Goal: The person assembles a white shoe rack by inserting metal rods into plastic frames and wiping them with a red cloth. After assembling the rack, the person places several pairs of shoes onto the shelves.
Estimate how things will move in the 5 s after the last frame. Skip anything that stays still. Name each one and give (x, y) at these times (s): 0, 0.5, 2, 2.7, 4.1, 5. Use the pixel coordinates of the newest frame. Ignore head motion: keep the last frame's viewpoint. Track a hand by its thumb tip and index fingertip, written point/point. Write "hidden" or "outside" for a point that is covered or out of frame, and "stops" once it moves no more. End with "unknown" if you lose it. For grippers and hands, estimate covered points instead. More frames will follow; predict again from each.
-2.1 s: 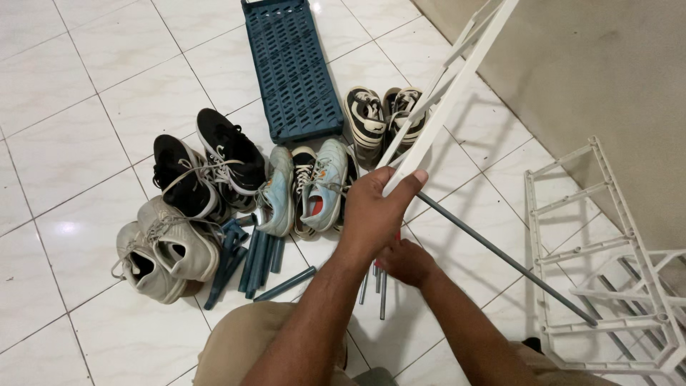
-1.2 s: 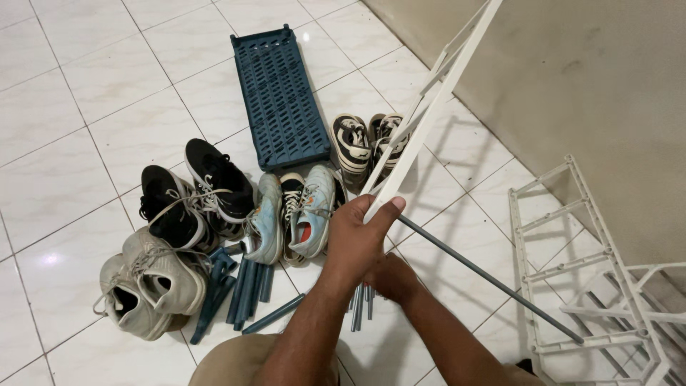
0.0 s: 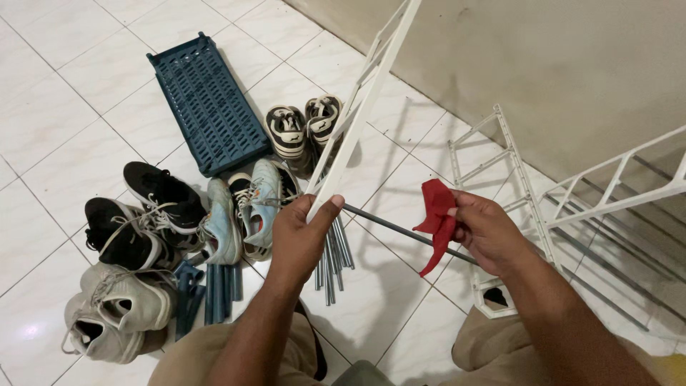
white plastic rack side frame: (362, 107) (361, 115) (365, 142) (436, 144) (486, 149) (479, 147)
white plastic rack side frame: (498, 204) (501, 207) (529, 211) (560, 239) (483, 242) (488, 243)
gray metal rod: (413, 236) (409, 235) (443, 214) (484, 225) hidden hidden
red cloth: (437, 220) (413, 210) (414, 221) (460, 243) (455, 233) (456, 233)
left hand: (337, 199)/(337, 215) (341, 204)/(343, 214) (337, 222)/(332, 178) (378, 248)/(400, 167) (436, 291)/(472, 204) (443, 297)/(467, 200)
right hand: (453, 211)/(437, 198) (422, 223)/(414, 193) (425, 206)/(422, 206) (472, 215)/(460, 235) (485, 214)/(455, 210) (480, 222)/(446, 222)

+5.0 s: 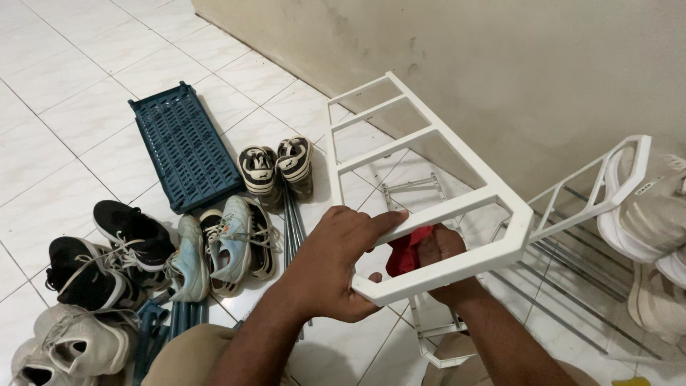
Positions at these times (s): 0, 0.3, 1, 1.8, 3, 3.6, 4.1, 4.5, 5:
white plastic rack side frame: (407, 172) (409, 172) (403, 175) (416, 184) (409, 174) (396, 160) (355, 163) (339, 160) (346, 171)
white plastic rack side frame: (434, 257) (435, 258) (427, 258) (435, 260) (426, 256) (447, 240) (373, 252) (387, 246) (383, 247)
gray metal rod: hidden hidden hidden hidden hidden hidden (375, 273) (390, 279) (411, 279)
red cloth: (407, 250) (406, 250) (408, 246) (402, 249) (409, 254) (408, 242) (382, 243) (393, 245) (423, 249)
left hand: (385, 298)/(401, 214) (384, 298)/(400, 213) (397, 291)/(401, 209) (381, 292)/(394, 217) (372, 294)/(396, 223) (356, 269)/(362, 193) (323, 247)/(324, 185) (310, 239)/(317, 179) (320, 247)/(325, 184)
right hand: (423, 238)/(400, 241) (420, 234)/(402, 240) (415, 234)/(406, 223) (417, 237)/(400, 234) (421, 237)/(411, 243) (423, 228)/(415, 226) (392, 243)/(388, 234) (406, 247)/(399, 239) (444, 245)/(434, 238)

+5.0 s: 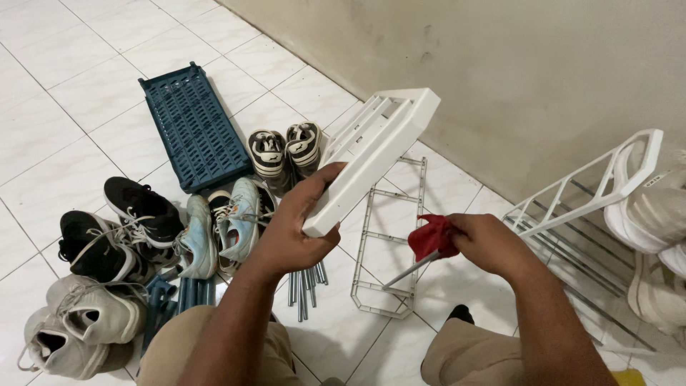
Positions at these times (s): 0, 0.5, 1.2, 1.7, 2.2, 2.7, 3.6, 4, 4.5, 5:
white plastic rack side frame: (370, 150) (342, 142) (319, 115) (227, 134) (211, 174) (210, 180) stops
white plastic rack side frame: (390, 236) (390, 236) (390, 236) (390, 236) (390, 236) (390, 236) (390, 236) (390, 236) (384, 224) (345, 195)
gray metal rod: (418, 266) (416, 265) (416, 265) (416, 265) (416, 265) (416, 265) (416, 265) (416, 265) (399, 251) (440, 195)
red cloth: (432, 237) (461, 207) (420, 187) (423, 192) (421, 208) (420, 212) (422, 256) (402, 276) (381, 274) (403, 203)
left hand: (335, 228)/(342, 166) (359, 254)/(364, 191) (294, 194)/(313, 182) (233, 198)/(232, 189) (208, 223)/(209, 217) (214, 230)/(184, 233) (286, 201)/(271, 194) (294, 195)/(282, 184) (311, 211)/(302, 201) (322, 217)/(298, 211)
right hand: (453, 234)/(443, 227) (490, 177)/(457, 181) (417, 181)/(412, 167) (430, 169)/(424, 175) (420, 188)/(423, 195) (418, 197)/(425, 200) (423, 261)/(428, 266) (415, 277)/(401, 263) (385, 263)/(385, 261) (430, 190)/(422, 192)

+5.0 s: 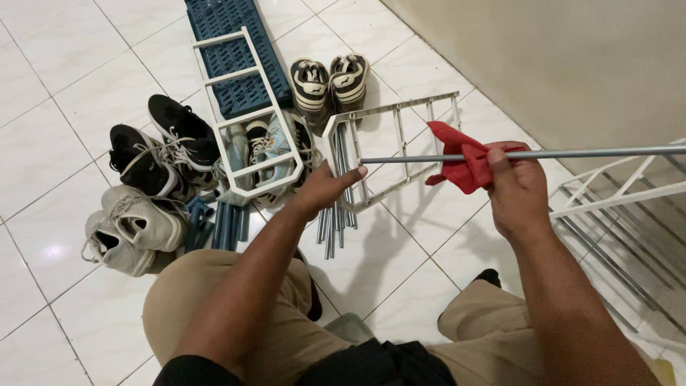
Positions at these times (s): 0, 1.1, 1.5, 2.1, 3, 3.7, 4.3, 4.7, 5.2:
white plastic rack side frame: (391, 145) (457, 126) (468, 135) (481, 129) (470, 127) (473, 124) (469, 115) (465, 112) (461, 112)
gray metal rod: (520, 155) (626, 241) (600, 266) (607, 307) hidden (570, 263) (573, 265) (568, 255) (567, 252)
red cloth: (461, 161) (466, 170) (447, 213) (442, 234) (425, 216) hidden hidden hidden hidden
left hand: (362, 168)/(335, 159) (426, 197)/(426, 152) (431, 219)/(434, 168) (432, 241)/(443, 185) (457, 242)/(438, 170) (454, 237)/(435, 165) (451, 235)/(437, 168) (450, 235)/(433, 168) (446, 231)/(429, 164)
right hand: (498, 148)/(487, 149) (462, 219)/(463, 178) (462, 214)/(460, 204) (444, 217)/(438, 220) (436, 215)/(437, 217) (436, 231)/(437, 211) (435, 233)/(433, 205) (436, 228)/(435, 201) (441, 226)/(453, 222)

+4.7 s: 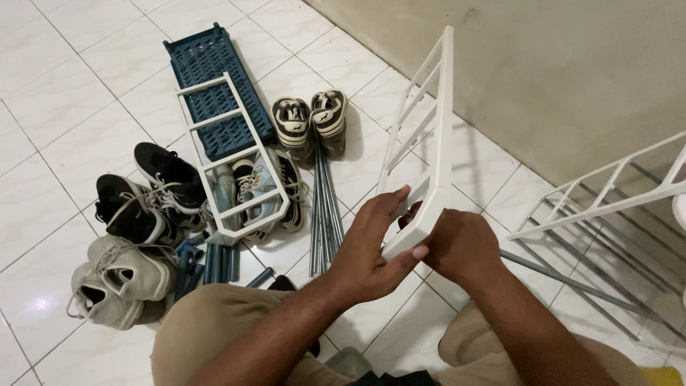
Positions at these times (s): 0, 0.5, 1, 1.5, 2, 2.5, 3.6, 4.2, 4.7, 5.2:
white plastic rack side frame: (229, 157) (229, 157) (229, 157) (229, 157) (229, 157) (229, 157) (229, 157) (229, 149) (235, 117) (393, 142)
white plastic rack side frame: (421, 139) (418, 139) (413, 140) (412, 146) (400, 128) (406, 166) (390, 169) stops
gray metal rod: (525, 264) (525, 261) (521, 258) (522, 258) (486, 210) (484, 225) (422, 233) (390, 226) (415, 219) (476, 245)
red cloth: hidden hidden hidden hidden (459, 213) (485, 188) (412, 205) (376, 196) (406, 182) (473, 205)
left hand: (423, 252)/(403, 190) (418, 248)/(399, 187) (418, 246)/(398, 186) (414, 243)/(395, 185) (418, 228)/(402, 174) (427, 245)/(419, 207) (315, 206)/(299, 191) (299, 197)/(270, 192) (322, 190)/(305, 188) (431, 238)/(415, 234)
right hand: (416, 246)/(413, 220) (421, 244)/(433, 239) (415, 240)/(430, 236) (414, 236)/(433, 234) (474, 186)/(469, 198) (511, 185)/(501, 186) (428, 197)/(427, 199) (389, 187)/(391, 191) (420, 172)/(423, 173) (491, 195)/(494, 197)

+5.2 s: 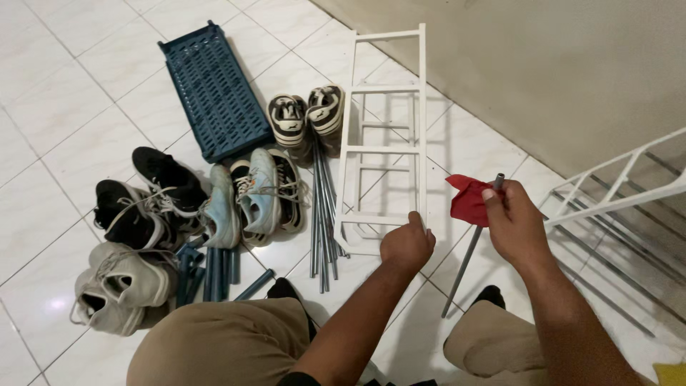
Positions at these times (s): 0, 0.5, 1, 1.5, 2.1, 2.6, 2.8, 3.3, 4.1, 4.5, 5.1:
white plastic rack side frame: (384, 139) (392, 154) (395, 150) (391, 156) (404, 146) (415, 130) (416, 129) (414, 99) (417, 84) (415, 74) (409, 50)
white plastic rack side frame: (386, 172) (386, 172) (386, 172) (386, 172) (405, 151) (418, 133) (418, 131) (415, 101) (418, 87) (415, 76) (409, 53)
gray metal rod: (474, 241) (484, 255) (472, 249) (470, 248) (467, 242) (473, 231) (471, 226) (475, 238) (473, 171) (487, 129) (449, 123)
red cloth: (469, 200) (476, 218) (463, 218) (462, 218) (457, 217) (462, 213) (458, 212) (461, 225) (478, 137) (468, 96) (447, 72)
left hand: (429, 233)/(412, 230) (432, 229)/(417, 226) (430, 237)/(412, 214) (372, 227)/(354, 227) (393, 215)/(382, 222) (407, 202)/(385, 200) (404, 192)/(392, 195) (415, 160)/(404, 167) (426, 142)/(419, 150) (430, 128)/(428, 138) (454, 139)/(447, 139)
right hand: (488, 190)/(492, 191) (491, 214)/(497, 218) (478, 214)/(481, 222) (477, 216)/(480, 220) (471, 213)/(473, 220) (476, 213)/(473, 215) (472, 214)/(468, 216) (479, 227)/(476, 226) (488, 125)/(488, 135) (475, 86)/(478, 89) (455, 60)/(455, 65)

